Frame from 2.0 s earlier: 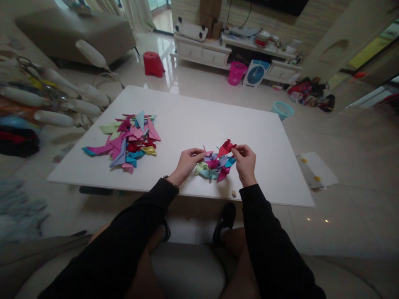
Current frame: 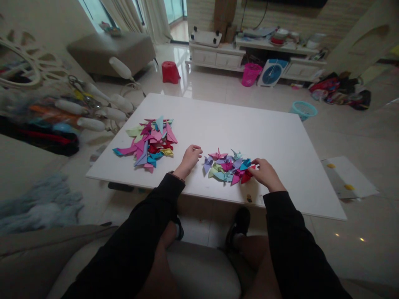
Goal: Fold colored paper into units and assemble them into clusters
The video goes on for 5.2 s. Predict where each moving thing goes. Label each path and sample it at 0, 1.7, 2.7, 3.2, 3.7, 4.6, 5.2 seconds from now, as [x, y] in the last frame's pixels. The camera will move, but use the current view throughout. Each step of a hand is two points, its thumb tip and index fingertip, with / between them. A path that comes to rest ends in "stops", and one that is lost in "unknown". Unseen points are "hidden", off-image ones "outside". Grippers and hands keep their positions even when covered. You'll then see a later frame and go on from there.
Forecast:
left hand: [202, 152]/[201, 150] [159, 127]/[162, 127] [215, 161]/[219, 160] [217, 160]/[220, 160] [219, 161]/[221, 161] stops
right hand: [249, 168]/[250, 165] [241, 161]/[240, 160] [231, 162]/[228, 162] [231, 165]/[229, 166] [229, 165]/[228, 167] [231, 164]/[230, 165] [229, 163]/[229, 163]

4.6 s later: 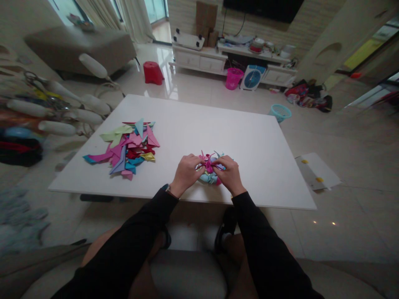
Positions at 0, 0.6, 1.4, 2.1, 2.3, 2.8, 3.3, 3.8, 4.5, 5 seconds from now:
right hand: [213, 166]/[211, 167] [211, 166]/[211, 165] [211, 166]/[208, 163] [222, 156]/[219, 158] [222, 157]/[219, 156] [210, 165]/[212, 163] [214, 160]/[215, 159] [211, 162]/[213, 161] [211, 161]/[213, 161] [214, 159]/[215, 159]

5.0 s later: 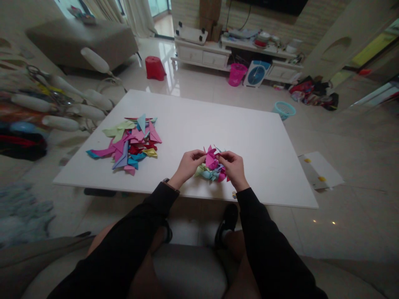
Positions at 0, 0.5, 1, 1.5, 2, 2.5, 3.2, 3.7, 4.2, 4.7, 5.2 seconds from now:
magenta paper crane: [211, 158] [237, 151] [240, 157] [243, 161] stops
magenta paper pinwheel: [115, 148] [115, 148] [115, 148] [115, 148] [115, 148] [115, 148] [115, 148] [113, 149] [123, 149] [215, 150] [217, 148]
left hand: [209, 157]/[208, 156] [200, 153]/[200, 150] [196, 151]/[196, 148] [191, 152]/[191, 148] [167, 146]/[160, 144] [166, 146]/[158, 143] [172, 148]/[163, 142] [134, 150]/[125, 150] [140, 144]/[132, 145] [211, 168]/[215, 152] [203, 158]/[199, 157]
right hand: [217, 155]/[218, 156] [243, 152]/[243, 154] [245, 159]/[245, 160] [240, 155]/[240, 154] [242, 155]/[241, 154] [236, 154]/[234, 155] [230, 154]/[230, 157] [233, 158]/[231, 160] [230, 158]/[229, 161] [218, 152]/[216, 150] [223, 151]/[222, 155]

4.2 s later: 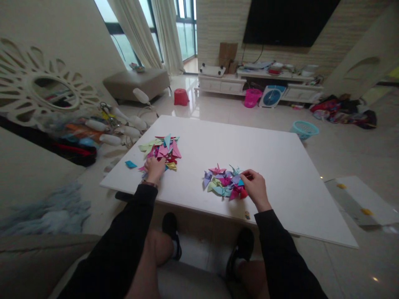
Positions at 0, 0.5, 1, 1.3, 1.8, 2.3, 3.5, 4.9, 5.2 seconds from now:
magenta paper pinwheel: [152, 161] [227, 166] [229, 165] [224, 168] [222, 170] [227, 171] [225, 171] [216, 181] [215, 181]
left hand: [165, 158]/[158, 158] [223, 183]/[227, 169] [216, 173]/[213, 172] [221, 172]/[218, 173] [221, 171]/[217, 169] [209, 161]/[208, 166] unknown
right hand: [241, 175]/[241, 177] [230, 168]/[229, 166] [235, 168]/[234, 171] [233, 170]/[234, 173] [225, 171]/[226, 170] [230, 169]/[233, 173] [229, 170]/[231, 171] [218, 182]/[218, 179] [217, 183]/[218, 179]

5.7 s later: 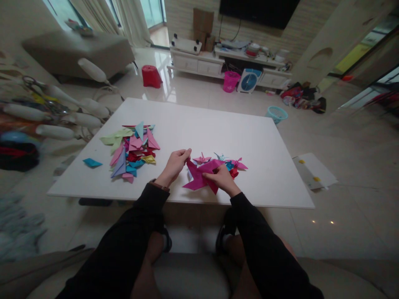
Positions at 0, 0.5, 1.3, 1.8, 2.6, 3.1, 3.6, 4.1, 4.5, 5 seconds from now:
magenta paper pinwheel: [202, 174] [201, 173] [206, 168] [205, 168] [216, 167] [257, 144] [247, 141] stops
left hand: [192, 148]/[189, 160] [190, 151]/[188, 158] [203, 170]/[199, 171] [206, 169]/[203, 171] [206, 170]/[206, 170] [207, 169]/[208, 170] [203, 168]/[207, 168] [193, 156]/[196, 158] [140, 138]/[145, 138] [119, 134]/[124, 133]
right hand: [203, 174]/[201, 170] [204, 173]/[202, 168] [208, 166]/[211, 168] [208, 167]/[208, 167] [221, 167]/[224, 167] [259, 146]/[264, 147] unknown

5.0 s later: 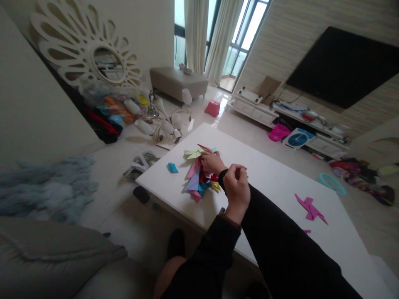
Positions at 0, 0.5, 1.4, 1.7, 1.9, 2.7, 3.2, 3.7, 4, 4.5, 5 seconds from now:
light green paper pinwheel: [195, 154] [282, 196] [276, 212] [277, 213] [277, 213] [277, 215] [276, 216] [276, 219] [274, 218] [279, 223] [277, 222]
left hand: [241, 170]/[246, 171] [266, 197]/[280, 203] [297, 221]/[286, 212] [300, 226]/[290, 217] [301, 227]/[291, 220] [302, 229]/[293, 218] [292, 228]/[285, 225] [292, 230]/[286, 229] [297, 227]/[289, 217] [304, 234]/[292, 220] [301, 227]/[289, 218]
right hand: [202, 160]/[200, 160] [300, 207]/[295, 207] [308, 232]/[307, 230] [300, 227]/[298, 227] [299, 228]/[296, 227] [302, 227]/[303, 225] [296, 231]/[297, 234] [294, 227]/[299, 230] [297, 225]/[301, 222] [298, 230]/[290, 228] [296, 228]/[289, 227]

